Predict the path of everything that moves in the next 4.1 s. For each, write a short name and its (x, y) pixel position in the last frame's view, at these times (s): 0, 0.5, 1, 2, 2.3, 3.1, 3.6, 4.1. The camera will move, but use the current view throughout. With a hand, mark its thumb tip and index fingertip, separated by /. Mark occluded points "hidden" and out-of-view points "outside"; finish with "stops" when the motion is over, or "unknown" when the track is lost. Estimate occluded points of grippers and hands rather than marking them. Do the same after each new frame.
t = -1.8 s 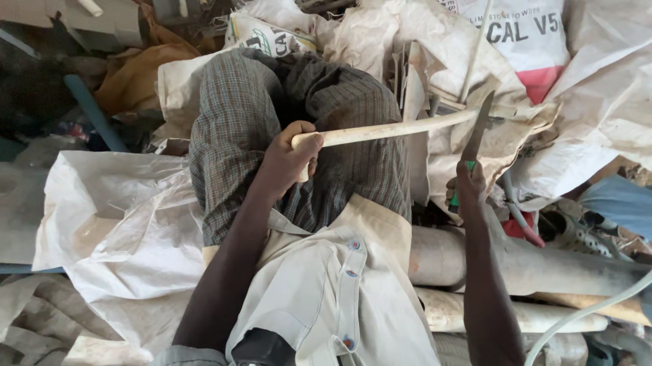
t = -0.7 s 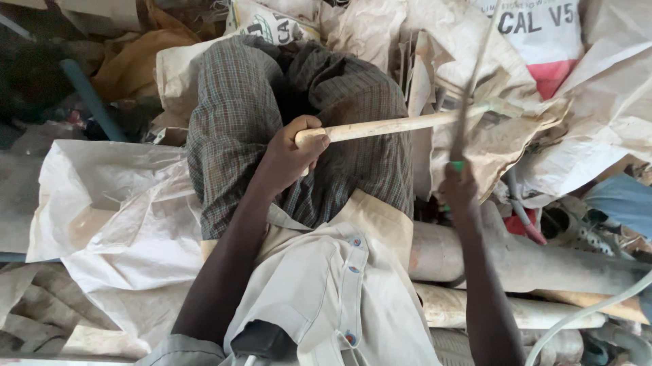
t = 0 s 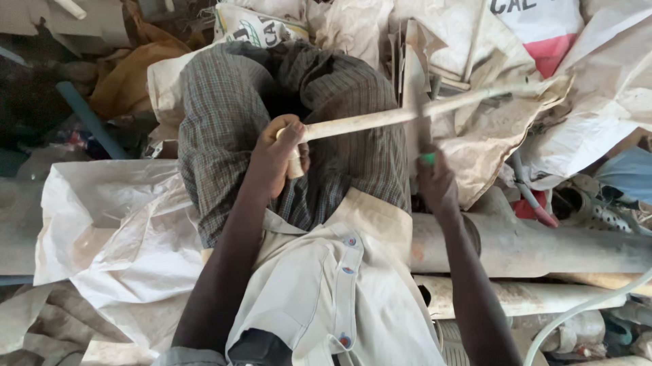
cream plastic pipe with elbow fittings: (407, 113) (412, 110) (416, 108) (410, 111) (433, 97) (380, 104) (380, 117) (361, 115)
knife with green handle: (425, 142) (431, 139) (437, 137) (454, 101) (488, 63) (429, 63) (429, 64) (395, 60)
left hand: (302, 126)/(305, 131) (294, 126)/(302, 132) (295, 124)/(302, 131) (302, 134)/(309, 139) (293, 150)/(310, 140) (322, 170)/(317, 135) (353, 143)/(360, 118) (348, 143)/(357, 143)
right hand: (423, 160)/(428, 155) (427, 157)/(431, 156) (430, 153)/(435, 149) (451, 118)/(444, 117) (481, 82)/(469, 76) (423, 79)/(417, 75) (425, 81)/(406, 83) (386, 83)/(379, 81)

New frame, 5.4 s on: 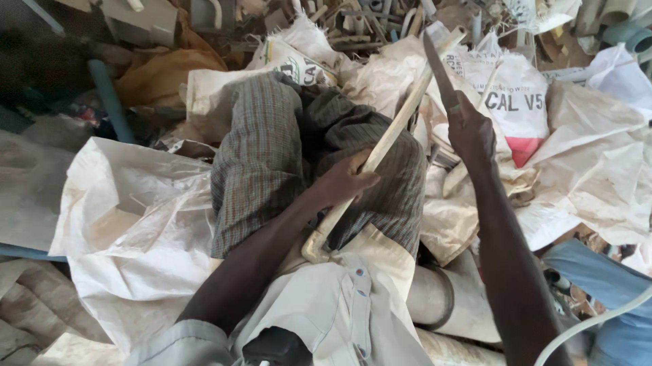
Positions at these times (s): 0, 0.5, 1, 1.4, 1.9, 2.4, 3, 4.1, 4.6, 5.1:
cream plastic pipe with elbow fittings: (386, 142) (384, 144) (382, 144) (381, 143) (380, 151) (375, 148) (374, 130) (380, 116) (376, 119) (386, 119)
knife with green handle: (447, 94) (443, 93) (418, 104) (402, 129) (389, 145) (394, 140) (381, 134) (391, 111) (392, 104) (421, 66)
left hand: (375, 177)/(378, 157) (373, 179)/(378, 164) (378, 176)/(380, 162) (377, 177)/(378, 165) (378, 178)/(376, 174) (377, 178)/(376, 164) (373, 165)/(376, 146) (381, 158)/(383, 138) (381, 157)/(384, 134) (380, 165)/(385, 139)
right hand: (446, 106)/(448, 93) (442, 105)/(444, 91) (423, 125)/(431, 111) (412, 144)/(409, 122) (396, 156)/(391, 135) (401, 152)/(400, 130) (398, 150)/(397, 130) (406, 128)/(404, 104) (404, 119)/(405, 99) (423, 83)/(426, 69)

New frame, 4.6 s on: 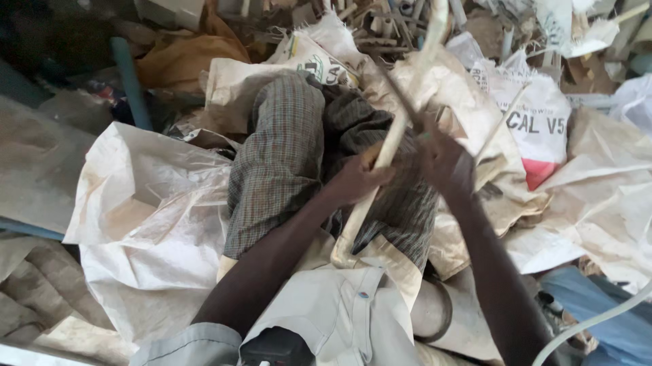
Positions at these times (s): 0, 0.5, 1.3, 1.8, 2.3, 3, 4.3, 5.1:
cream plastic pipe with elbow fittings: (395, 132) (406, 134) (385, 132) (384, 129) (387, 124) (418, 122) (372, 98) (99, 160)
knife with green handle: (414, 119) (448, 83) (412, 98) (407, 108) (415, 90) (503, 52) (479, 121) (430, 131)
left hand: (396, 172)/(400, 147) (394, 179)/(402, 154) (391, 159)/(393, 152) (394, 159)/(392, 146) (392, 158)/(391, 136) (422, 148)/(420, 131) (383, 106)/(378, 92) (81, 159)/(119, 164)
right hand: (424, 136)/(428, 116) (448, 101)/(453, 87) (422, 119)/(426, 96) (415, 126)/(421, 103) (425, 114)/(428, 95) (506, 79)/(525, 51) (468, 135)/(466, 122) (424, 146)/(420, 138)

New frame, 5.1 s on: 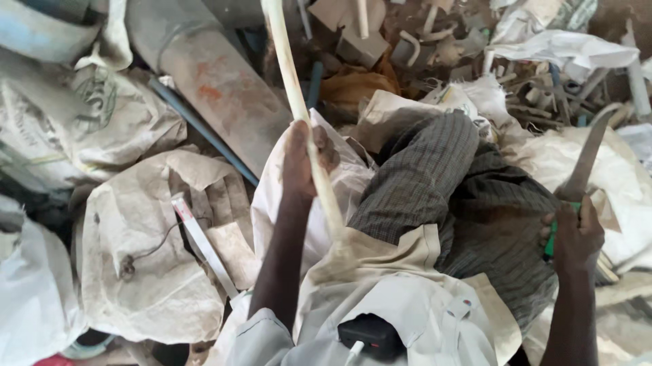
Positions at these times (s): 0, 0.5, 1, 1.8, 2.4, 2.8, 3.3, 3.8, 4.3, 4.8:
cream plastic pipe with elbow fittings: (303, 122) (268, 163) (265, 211) (427, 174) (472, 180) (467, 187) (472, 195) (461, 200) (461, 202) (459, 206)
knife with green handle: (576, 186) (562, 177) (557, 192) (586, 163) (581, 170) (569, 187) (566, 180) (538, 174) (521, 174) (546, 176)
left hand: (294, 118)/(312, 128) (263, 165)/(278, 185) (261, 186)/(276, 192) (424, 189)/(421, 188) (516, 174)/(511, 171) (529, 174)/(517, 158) (530, 170)/(517, 174) (507, 173)/(500, 180) (507, 173)/(500, 181) (508, 177)/(499, 186)
right hand: (565, 199)/(561, 191) (557, 202)/(556, 206) (555, 204)/(561, 197) (577, 189)/(589, 168) (567, 188)/(576, 177) (569, 191)/(586, 174) (559, 195)/(571, 182) (530, 194)/(545, 178) (524, 191)/(542, 174) (534, 199)/(547, 181)

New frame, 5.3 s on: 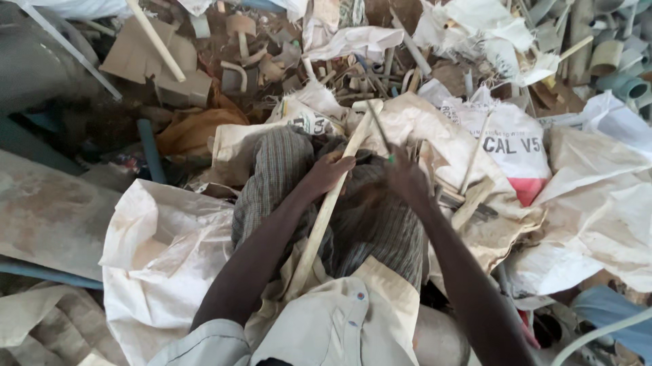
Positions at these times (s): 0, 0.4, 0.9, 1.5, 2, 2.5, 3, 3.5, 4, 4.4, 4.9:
cream plastic pipe with elbow fittings: (331, 198) (327, 202) (327, 211) (325, 209) (327, 210) (323, 197) (325, 188) (324, 188) (324, 190) (325, 172) (302, 164)
knife with green handle: (386, 145) (384, 146) (371, 162) (389, 147) (376, 160) (369, 141) (373, 134) (358, 141) (372, 140) (375, 170) (404, 180)
left hand: (354, 156)/(354, 164) (352, 161)/(350, 162) (355, 169)/(349, 171) (352, 172)/(349, 170) (350, 163)/(351, 172) (341, 148)/(346, 156) (341, 138)/(345, 148) (341, 142)/(346, 150) (342, 137)/(345, 148) (341, 130)/(347, 130) (342, 153)/(340, 129)
right hand: (385, 169)/(390, 150) (387, 162)/(386, 141) (387, 173)/(381, 152) (395, 166)/(396, 143) (379, 166)/(381, 144) (366, 160)/(372, 140) (366, 150)/(376, 135) (357, 155)/(363, 136) (361, 152)/(366, 144) (369, 182)/(370, 174) (397, 196)/(392, 188)

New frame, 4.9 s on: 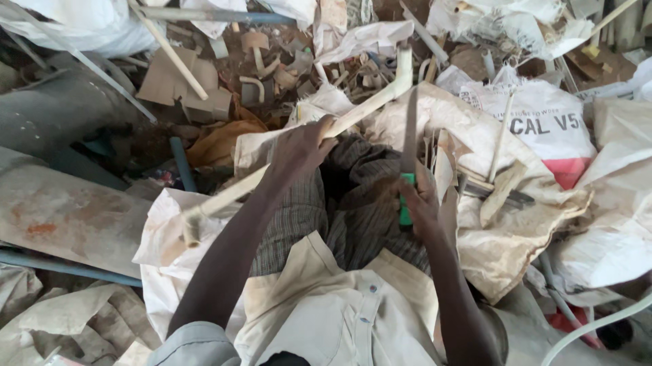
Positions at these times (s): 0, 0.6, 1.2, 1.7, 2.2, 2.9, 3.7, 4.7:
cream plastic pipe with elbow fittings: (301, 153) (298, 175) (288, 179) (285, 180) (283, 185) (280, 184) (284, 180) (286, 178)
knife with green handle: (409, 163) (361, 189) (389, 170) (366, 179) (381, 164) (368, 169) (374, 160) (372, 153)
left hand: (339, 139)/(334, 116) (330, 168)/(324, 152) (327, 170)/(321, 160) (326, 169)/(322, 164) (325, 166)/(322, 160) (325, 166)/(321, 158) (323, 167)/(320, 162) (325, 172)/(320, 158)
right hand: (402, 179)/(398, 172) (370, 221)/(370, 194) (379, 192)/(385, 170) (374, 189)/(378, 165) (377, 173)/(383, 147) (372, 180)/(374, 158) (373, 173)/(381, 152) (367, 170)/(376, 147)

